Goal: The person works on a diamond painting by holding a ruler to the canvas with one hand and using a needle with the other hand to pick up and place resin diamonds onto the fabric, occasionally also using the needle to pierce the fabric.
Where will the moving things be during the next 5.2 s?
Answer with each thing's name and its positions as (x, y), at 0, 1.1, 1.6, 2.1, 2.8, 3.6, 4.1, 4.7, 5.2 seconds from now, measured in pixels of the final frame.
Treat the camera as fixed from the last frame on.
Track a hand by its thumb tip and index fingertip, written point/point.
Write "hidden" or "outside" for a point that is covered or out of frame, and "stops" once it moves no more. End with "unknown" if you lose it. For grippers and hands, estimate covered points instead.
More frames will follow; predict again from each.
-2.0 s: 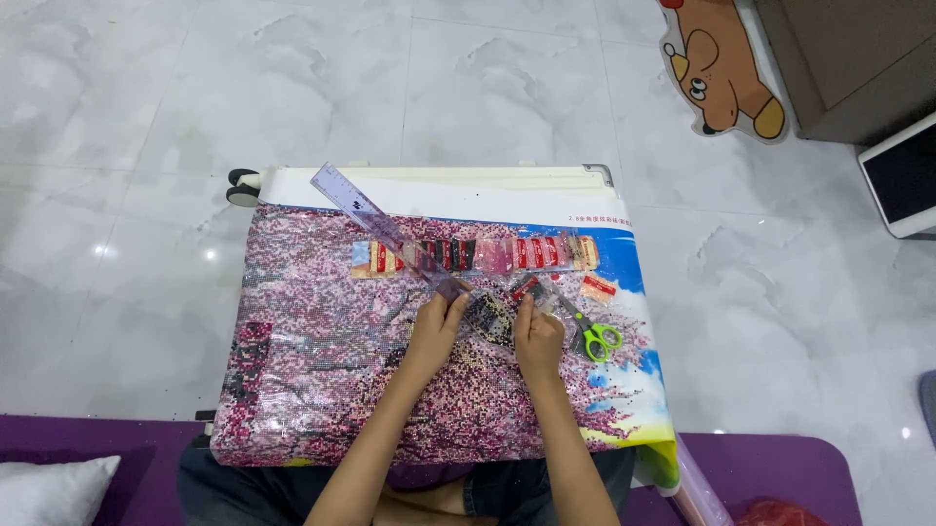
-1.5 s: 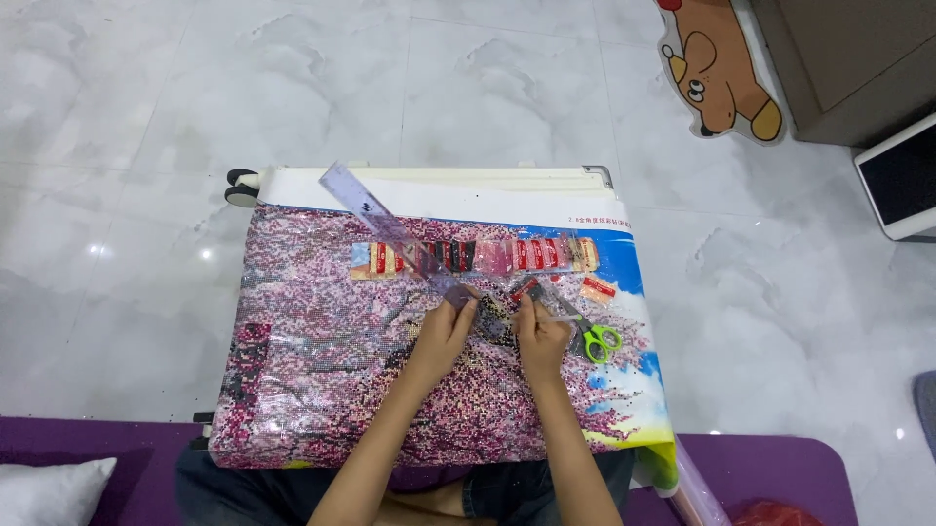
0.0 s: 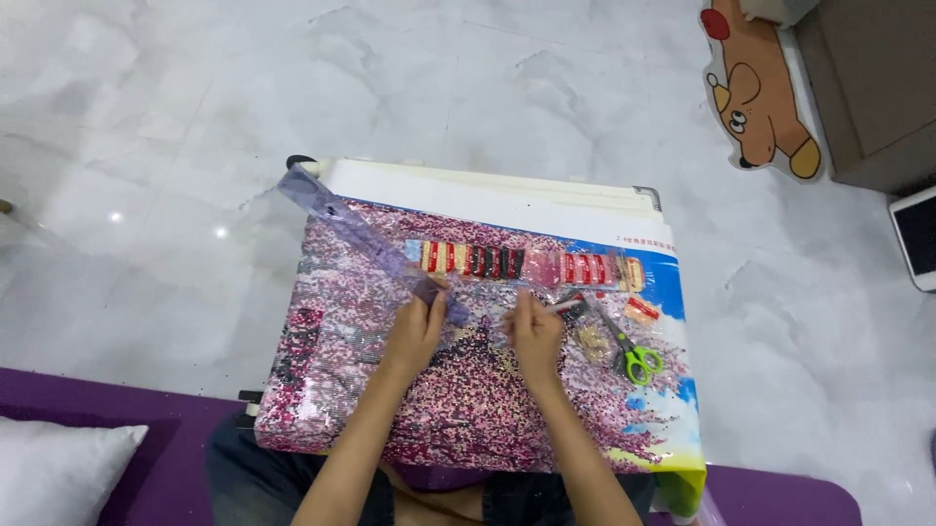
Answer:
translucent purple ruler: (376, 245) (386, 239) (388, 228) (356, 254) (357, 251) (387, 236) (390, 238) (395, 237) (479, 244)
thin white needle pen: (553, 308) (495, 306) (484, 314) (594, 326) (597, 326) (503, 305) (492, 303) (500, 307) (637, 336)
left hand: (446, 297)/(447, 308) (437, 294)/(444, 303) (438, 298)/(445, 301) (421, 284)/(435, 284) (423, 285)/(436, 285) (445, 295)/(448, 312) (440, 294)/(446, 306) (434, 298)/(445, 298) (474, 333)/(447, 301)
right hand: (520, 291)/(503, 319) (472, 297)/(468, 323) (469, 301)/(468, 319) (572, 310)/(553, 336) (580, 312)/(561, 339) (486, 292)/(478, 320) (476, 296)/(473, 320) (481, 300)/(476, 320) (622, 313)/(583, 333)

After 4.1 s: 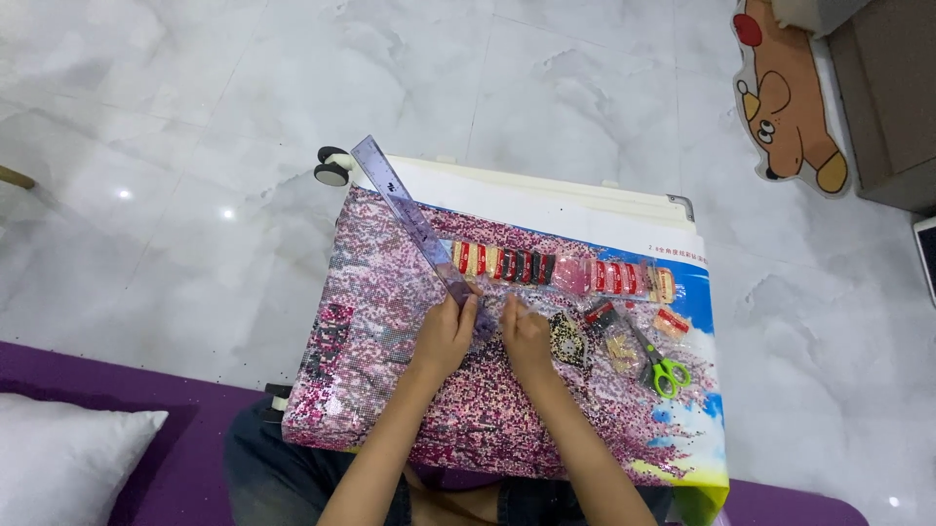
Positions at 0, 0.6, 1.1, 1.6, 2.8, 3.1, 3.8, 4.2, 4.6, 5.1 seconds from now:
translucent purple ruler: (424, 237) (428, 235) (511, 245) (516, 247) (425, 239) (433, 238) (440, 237) (412, 238) (390, 249) (377, 250)
thin white needle pen: (522, 307) (529, 310) (671, 349) (622, 328) (543, 314) (529, 314) (530, 309) (516, 317) (562, 323) (519, 390)
left hand: (472, 297)/(477, 308) (465, 299)/(476, 300) (502, 336)/(475, 302) (503, 337)/(472, 301) (481, 300)/(475, 312) (477, 301)/(473, 306) (473, 304)/(476, 302) (463, 295)/(469, 301) (446, 292)/(457, 296) (434, 289)/(445, 291)
right hand: (506, 298)/(501, 323) (510, 303)/(503, 322) (657, 324)/(614, 342) (608, 315)/(581, 339) (517, 299)/(509, 325) (509, 300)/(504, 332) (511, 302)/(501, 323) (497, 307)/(495, 325) (530, 302)/(520, 314) (518, 344)/(514, 318)

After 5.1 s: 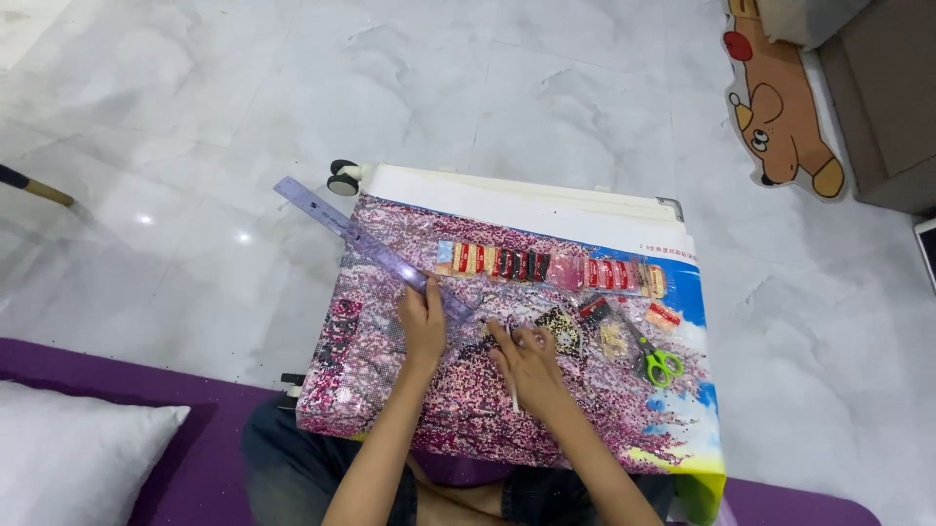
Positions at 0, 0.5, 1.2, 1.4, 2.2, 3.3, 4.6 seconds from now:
translucent purple ruler: (376, 251) (375, 252) (382, 253) (386, 250) (395, 241) (394, 246) (426, 231)
thin white needle pen: (512, 380) (506, 331) (634, 348) (641, 350) (609, 336) (548, 308) (527, 316)
left hand: (429, 286)/(440, 288) (433, 285)/(443, 289) (440, 289)/(447, 292) (441, 289)/(451, 293) (461, 293)/(466, 289) (470, 296)/(462, 299) (459, 293)/(468, 298)
right hand: (510, 336)/(506, 313) (481, 322)/(509, 260) (626, 303)/(597, 306) (630, 303)/(606, 313) (589, 318)/(578, 349) (531, 292)/(515, 319) (500, 300)/(494, 319)

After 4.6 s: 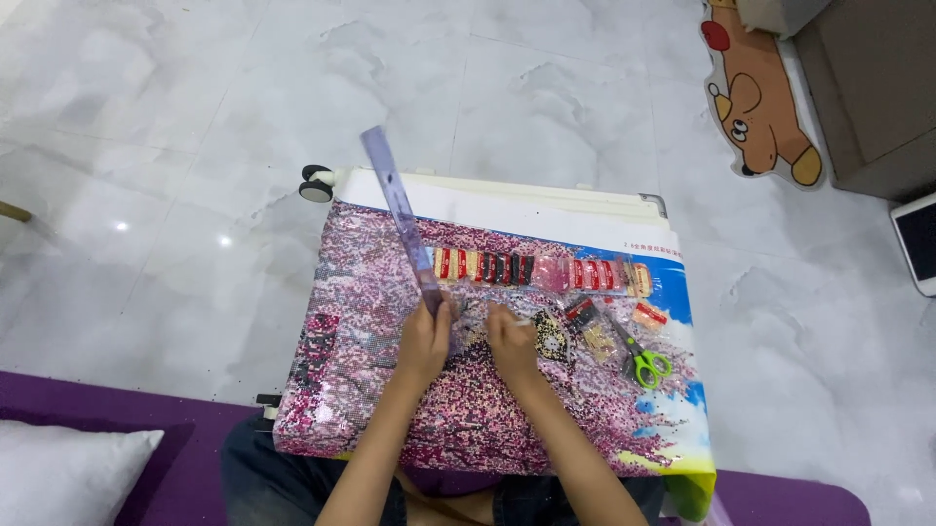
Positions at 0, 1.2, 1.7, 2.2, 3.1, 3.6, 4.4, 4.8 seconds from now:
translucent purple ruler: (411, 238) (501, 258) (428, 216) (406, 230) (414, 240) (420, 240) (423, 238) (407, 240)
thin white needle pen: (518, 321) (600, 325) (598, 324) (599, 324) (507, 315) (496, 319) (503, 315) (509, 312)
left hand: (448, 301)/(457, 306) (481, 340)/(454, 304) (441, 293)/(456, 285) (453, 294)/(456, 294) (465, 302)/(454, 307) (465, 302)/(455, 303) (464, 301)/(459, 297) (462, 301)/(455, 304)
right hand: (490, 306)/(485, 326) (575, 310)/(561, 333) (572, 308)/(559, 333) (576, 310)/(560, 332) (488, 298)/(482, 324) (474, 304)/(478, 327) (476, 304)/(475, 322) (488, 300)/(481, 321)

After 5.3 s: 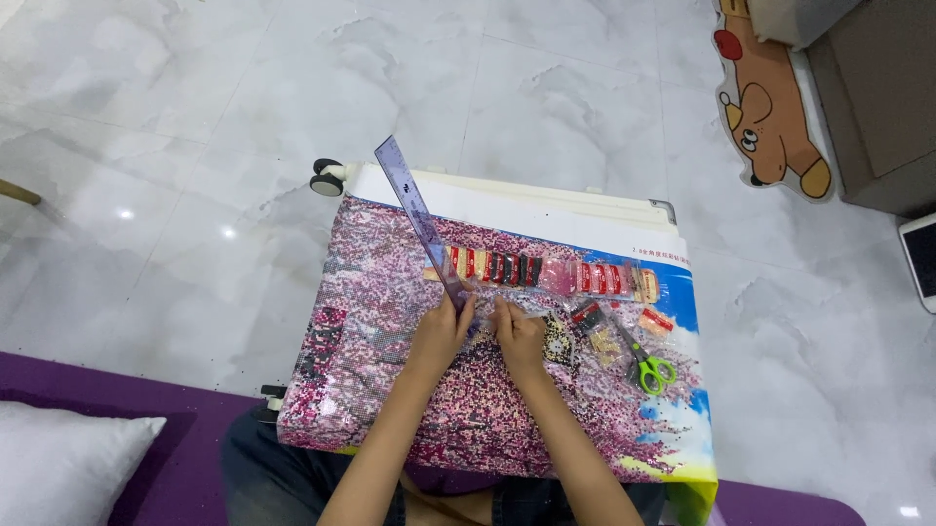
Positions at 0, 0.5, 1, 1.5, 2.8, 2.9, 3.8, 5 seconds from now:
translucent purple ruler: (429, 237) (431, 238) (426, 234) (428, 234) (501, 244) (500, 244) (414, 224) (419, 234)
thin white needle pen: (518, 314) (516, 315) (518, 317) (512, 319) (612, 328) (610, 327) (620, 332) (528, 311)
left hand: (472, 302)/(466, 299) (470, 304)/(467, 298) (469, 299)/(468, 293) (470, 295)/(467, 294) (491, 337)/(458, 297) (490, 336)/(458, 295) (446, 278)/(463, 297) (465, 296)/(470, 300)
right hand: (498, 300)/(489, 323) (494, 303)/(487, 325) (490, 303)/(488, 324) (487, 304)/(486, 322) (591, 313)/(576, 338) (592, 314)/(577, 340) (598, 311)/(573, 333) (503, 298)/(496, 323)

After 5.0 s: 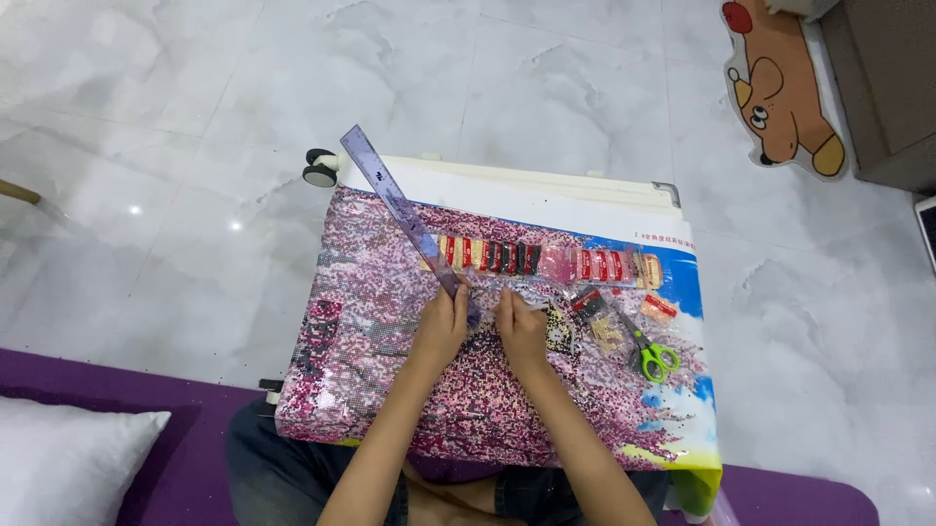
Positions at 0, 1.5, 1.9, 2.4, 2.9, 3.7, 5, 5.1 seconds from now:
translucent purple ruler: (414, 228) (401, 251) (381, 237) (402, 227) (403, 227) (402, 226) (484, 240) (483, 238)
thin white needle pen: (526, 304) (615, 324) (580, 317) (519, 306) (519, 308) (499, 318) (603, 319) (599, 318)
left hand: (462, 290)/(467, 294) (460, 289)/(470, 294) (461, 288)/(469, 289) (458, 286)/(463, 292) (456, 285)/(464, 290) (456, 285)/(461, 287) (487, 331)/(444, 297) (485, 330)/(445, 297)
right hand: (501, 292)/(494, 317) (594, 303)/(576, 329) (548, 292)/(529, 315) (499, 289)/(491, 316) (495, 293)/(490, 314) (483, 298)/(486, 318) (581, 306)/(565, 333) (578, 309)/(565, 337)

